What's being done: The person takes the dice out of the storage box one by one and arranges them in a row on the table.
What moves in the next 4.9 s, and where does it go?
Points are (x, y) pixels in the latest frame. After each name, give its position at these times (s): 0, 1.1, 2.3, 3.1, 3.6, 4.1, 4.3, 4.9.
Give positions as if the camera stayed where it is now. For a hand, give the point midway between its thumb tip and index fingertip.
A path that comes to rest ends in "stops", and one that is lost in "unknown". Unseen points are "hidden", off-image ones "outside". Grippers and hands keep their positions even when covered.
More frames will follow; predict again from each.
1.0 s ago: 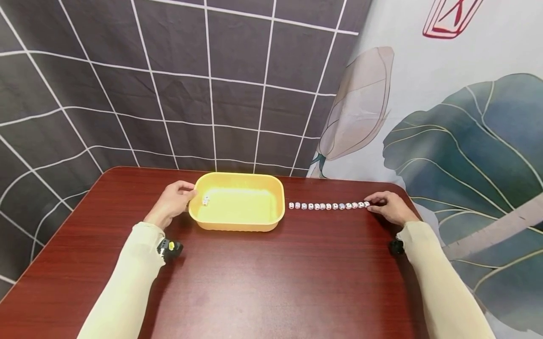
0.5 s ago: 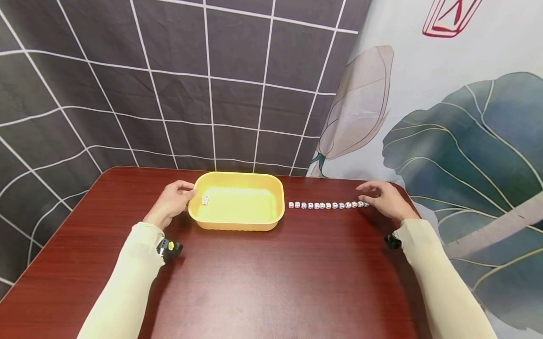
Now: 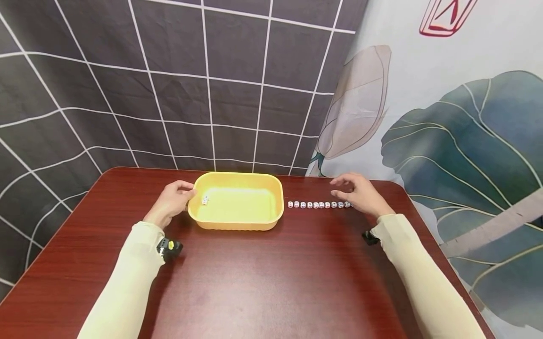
small white die: (206, 198) (206, 198) (206, 198) (209, 206) (210, 208) (216, 202) (222, 202) (249, 198)
right hand: (336, 190) (266, 189) (211, 201) (213, 209) (214, 212) (220, 208) (225, 206) (252, 202)

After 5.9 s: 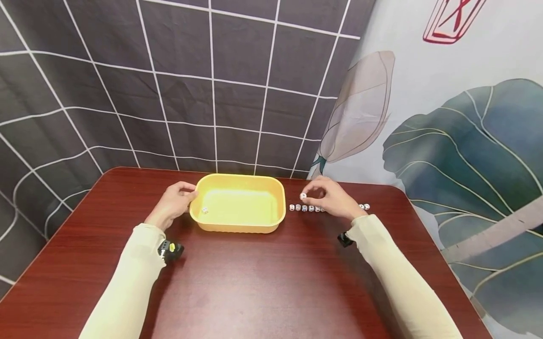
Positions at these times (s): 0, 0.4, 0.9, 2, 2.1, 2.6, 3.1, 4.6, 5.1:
small white die: (303, 196) (322, 195) (342, 196) (375, 204) stops
right hand: (306, 200) (325, 199) (345, 201) (378, 207) (378, 208) (377, 209) (377, 204) (284, 197) (253, 201)

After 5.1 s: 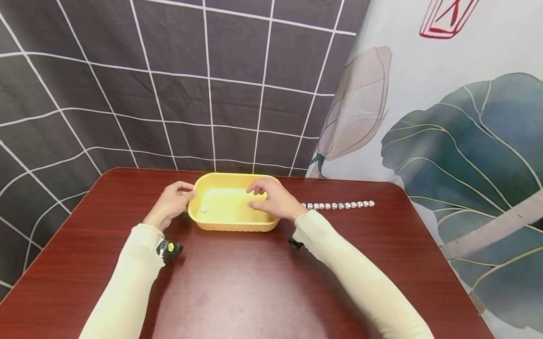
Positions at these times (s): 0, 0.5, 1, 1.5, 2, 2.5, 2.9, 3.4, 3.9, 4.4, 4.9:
small white die: (204, 209) (204, 209) (204, 209) (204, 209) (203, 211) (211, 204) (220, 205) (248, 201) (279, 197) (309, 196) (337, 195)
right hand: (251, 200) (229, 204) (213, 209) (208, 213) (207, 214) (214, 209) (224, 209) (252, 205) (282, 202) (313, 200) (341, 199)

